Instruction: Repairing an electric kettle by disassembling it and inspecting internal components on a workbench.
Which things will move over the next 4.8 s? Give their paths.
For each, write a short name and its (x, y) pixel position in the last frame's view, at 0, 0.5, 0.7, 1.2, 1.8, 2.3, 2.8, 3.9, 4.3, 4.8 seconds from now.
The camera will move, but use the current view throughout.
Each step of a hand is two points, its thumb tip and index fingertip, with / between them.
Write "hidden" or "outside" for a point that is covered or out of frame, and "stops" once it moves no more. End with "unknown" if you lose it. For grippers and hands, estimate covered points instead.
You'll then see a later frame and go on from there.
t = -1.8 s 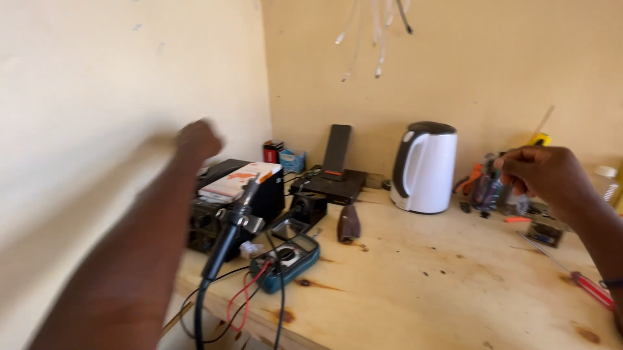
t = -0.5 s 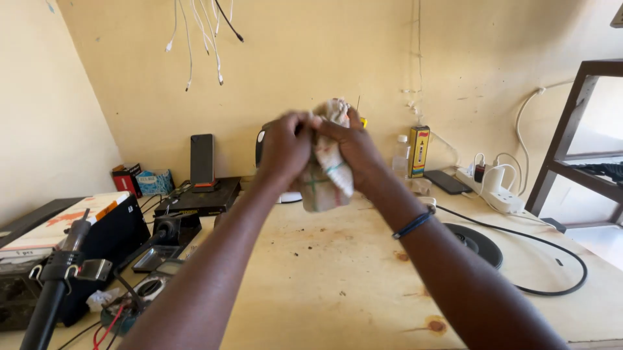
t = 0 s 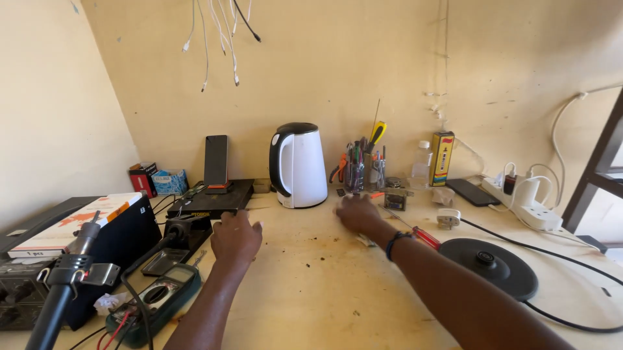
checked cleaning cloth: (362, 224) (339, 219) (312, 244) (298, 239) (354, 228) (250, 310) (282, 240) (340, 228) (213, 340) (317, 231)
left hand: (258, 226)/(246, 220) (237, 232)/(227, 227) (226, 227)/(225, 237) (211, 258)/(206, 258) (210, 239)/(205, 246) (208, 242)/(214, 240) (196, 248)/(205, 243) (213, 240)/(215, 242) stops
right hand: (334, 209)/(347, 206) (326, 216)/(319, 211) (294, 232)/(281, 230) (278, 232)/(277, 227) (335, 234)/(339, 217) (251, 299)/(231, 295) (272, 240)/(259, 239) (339, 240)/(334, 236) (203, 345)/outside (304, 216)/(294, 212)

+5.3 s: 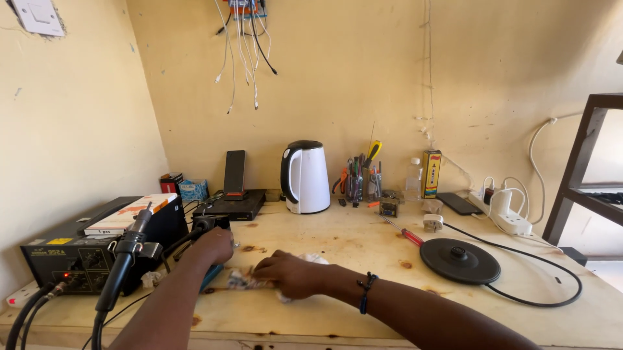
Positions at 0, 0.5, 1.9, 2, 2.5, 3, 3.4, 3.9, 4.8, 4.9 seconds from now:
checked cleaning cloth: (277, 275) (314, 235) (311, 250) (315, 240) (298, 230) (219, 163) outside hidden hidden hidden
left hand: (228, 248)/(229, 252) (230, 255)/(228, 249) (295, 205)/(298, 220) (301, 209)/(297, 216) (292, 205)/(285, 202) (226, 149)/(201, 133) (10, 181)/outside (46, 225)/(36, 229) (295, 174)/(276, 173) (296, 179)/(282, 178)
right hand: (272, 285)/(254, 283) (305, 223)/(297, 215) (300, 230)/(297, 226) (303, 218)/(302, 214) (301, 223)/(300, 206) (334, 229)/(331, 227) (335, 236)/(333, 239) (336, 237)/(333, 240) (340, 238)/(341, 242) (339, 237)/(340, 242)

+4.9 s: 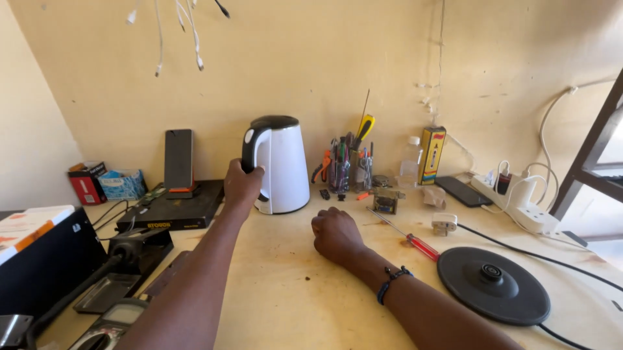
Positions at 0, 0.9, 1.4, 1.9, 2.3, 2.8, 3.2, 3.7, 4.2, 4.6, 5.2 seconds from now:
white electric kettle: (276, 165) (269, 197) (269, 202) (272, 202) (279, 203) (275, 207) stops
round black kettle base with cord and plug: (492, 283) (492, 283) (492, 283) (492, 283) (492, 283) (517, 300) (521, 304) (391, 296) (356, 268) stops
red-handled screwdriver: (411, 238) (411, 238) (411, 238) (411, 238) (411, 238) (411, 238) (405, 221) (415, 136) (348, 97) (351, 131) (343, 138)
left hand: (266, 167)/(249, 165) (254, 197)/(244, 202) (252, 202)/(244, 207) (253, 202)/(250, 202) (258, 186)/(236, 177) (482, 301)/(464, 258) (516, 345)/(485, 290) (396, 283)/(364, 272) (392, 277)/(372, 269) (391, 280)/(369, 272) (391, 276)/(372, 266)
right hand: (322, 235)/(322, 240) (394, 183)/(384, 189) (439, 220)/(438, 212) (310, 257)/(297, 226) (386, 248)/(361, 230) (443, 231)/(438, 229) (416, 224)/(423, 227) (422, 121)/(418, 113) (353, 74)/(347, 68) (353, 112)/(349, 100) (348, 129)/(333, 123)

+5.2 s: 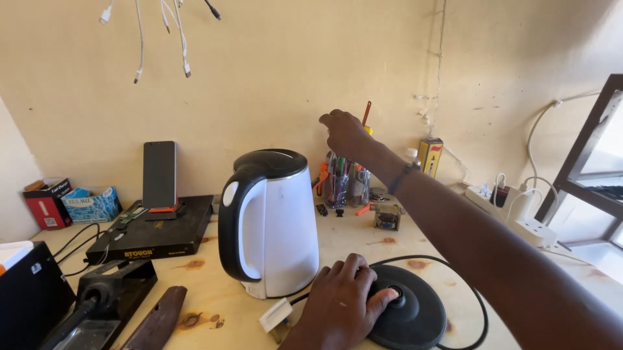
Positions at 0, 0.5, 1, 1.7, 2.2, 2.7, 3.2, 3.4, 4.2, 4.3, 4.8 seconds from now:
white electric kettle: (272, 224) (272, 224) (272, 224) (272, 224) (272, 224) (260, 216) (227, 200) (234, 199) stops
round black kettle base with cord and plug: (397, 305) (397, 305) (397, 305) (397, 305) (397, 305) (397, 305) (372, 315) (334, 309) (288, 288) (293, 286) (302, 268)
small black kettle switch part: (322, 210) (322, 210) (314, 205) (332, 212) (338, 222) (338, 222) (338, 222) (338, 222) (344, 229) (353, 238) (354, 239)
left hand: (393, 290)/(371, 279) (368, 256)/(356, 253) (234, 189)/(218, 181) (230, 191)/(217, 182) (231, 191)/(217, 182) (240, 190)/(230, 224) (240, 183)/(218, 196) (246, 190)/(216, 188) (313, 337)/(300, 259) (318, 330)/(302, 261) (339, 283)/(310, 255)
right hand: (338, 133)/(322, 126) (376, 202)/(367, 208) (326, 201)/(307, 202) (335, 202)/(320, 205) (338, 204)/(329, 210) (331, 224)/(326, 218) (378, 332)/(349, 260) (332, 311)/(321, 257) (355, 226)/(337, 224) (360, 222)/(342, 221) (379, 238)/(348, 237)

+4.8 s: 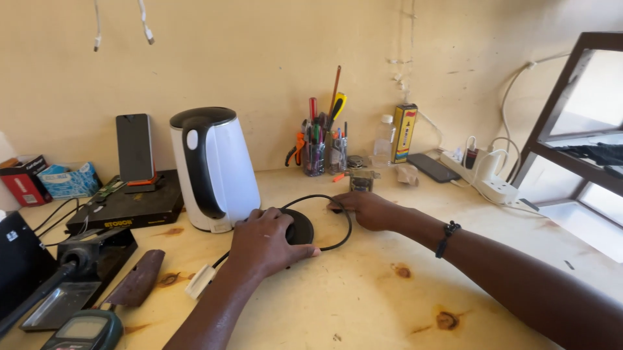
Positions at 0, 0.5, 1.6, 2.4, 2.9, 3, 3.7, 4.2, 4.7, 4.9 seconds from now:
round black kettle base with cord and plug: (278, 231) (281, 230) (327, 208) stops
small black kettle switch part: (336, 208) (345, 221) (249, 273) (240, 242) (233, 233) (235, 227) (225, 221) (220, 221) (181, 195) (164, 209)
small black kettle switch part: (325, 191) (325, 191) (325, 191) (285, 270) (280, 269) (281, 269) (305, 224) (306, 225) hidden hidden
left hand: (317, 247)/(291, 223) (320, 234)/(293, 221) (241, 238)/(249, 240) (241, 257)/(234, 242) (241, 247)/(241, 226) (239, 240)/(238, 223) (223, 225)/(235, 216) (217, 223)/(241, 218) (168, 193)/(183, 183) (167, 187)/(184, 193)
right hand: (359, 206)/(329, 206) (362, 216)/(324, 212) (286, 253)/(275, 247) (289, 249)/(284, 248) (286, 261)/(283, 254) (287, 258)/(285, 252) (314, 220)/(304, 212) (314, 224)/(300, 213) (325, 212)/(319, 195) (337, 193)/(342, 177)

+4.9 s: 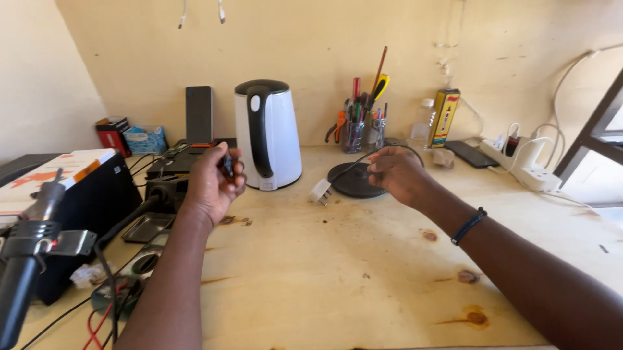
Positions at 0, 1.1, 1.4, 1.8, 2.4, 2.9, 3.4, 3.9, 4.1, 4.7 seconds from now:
small black kettle switch part: (227, 165) hidden hidden hidden (309, 185) (309, 189) (310, 189) (303, 180) (305, 183) (313, 188)
left hand: (231, 146)/(244, 154) (230, 169)/(228, 177) (244, 171)/(243, 178) (310, 201)/(304, 200) (301, 189)/(305, 176) (299, 184)/(309, 177) (303, 182)/(310, 176) (297, 177)/(304, 172) (297, 180)/(305, 173) (305, 187)/(311, 175)
right hand: (373, 168)/(379, 154) (238, 222)/(222, 225) (289, 219)/(272, 221) (338, 203)/(326, 187) (329, 190)/(328, 181) stops

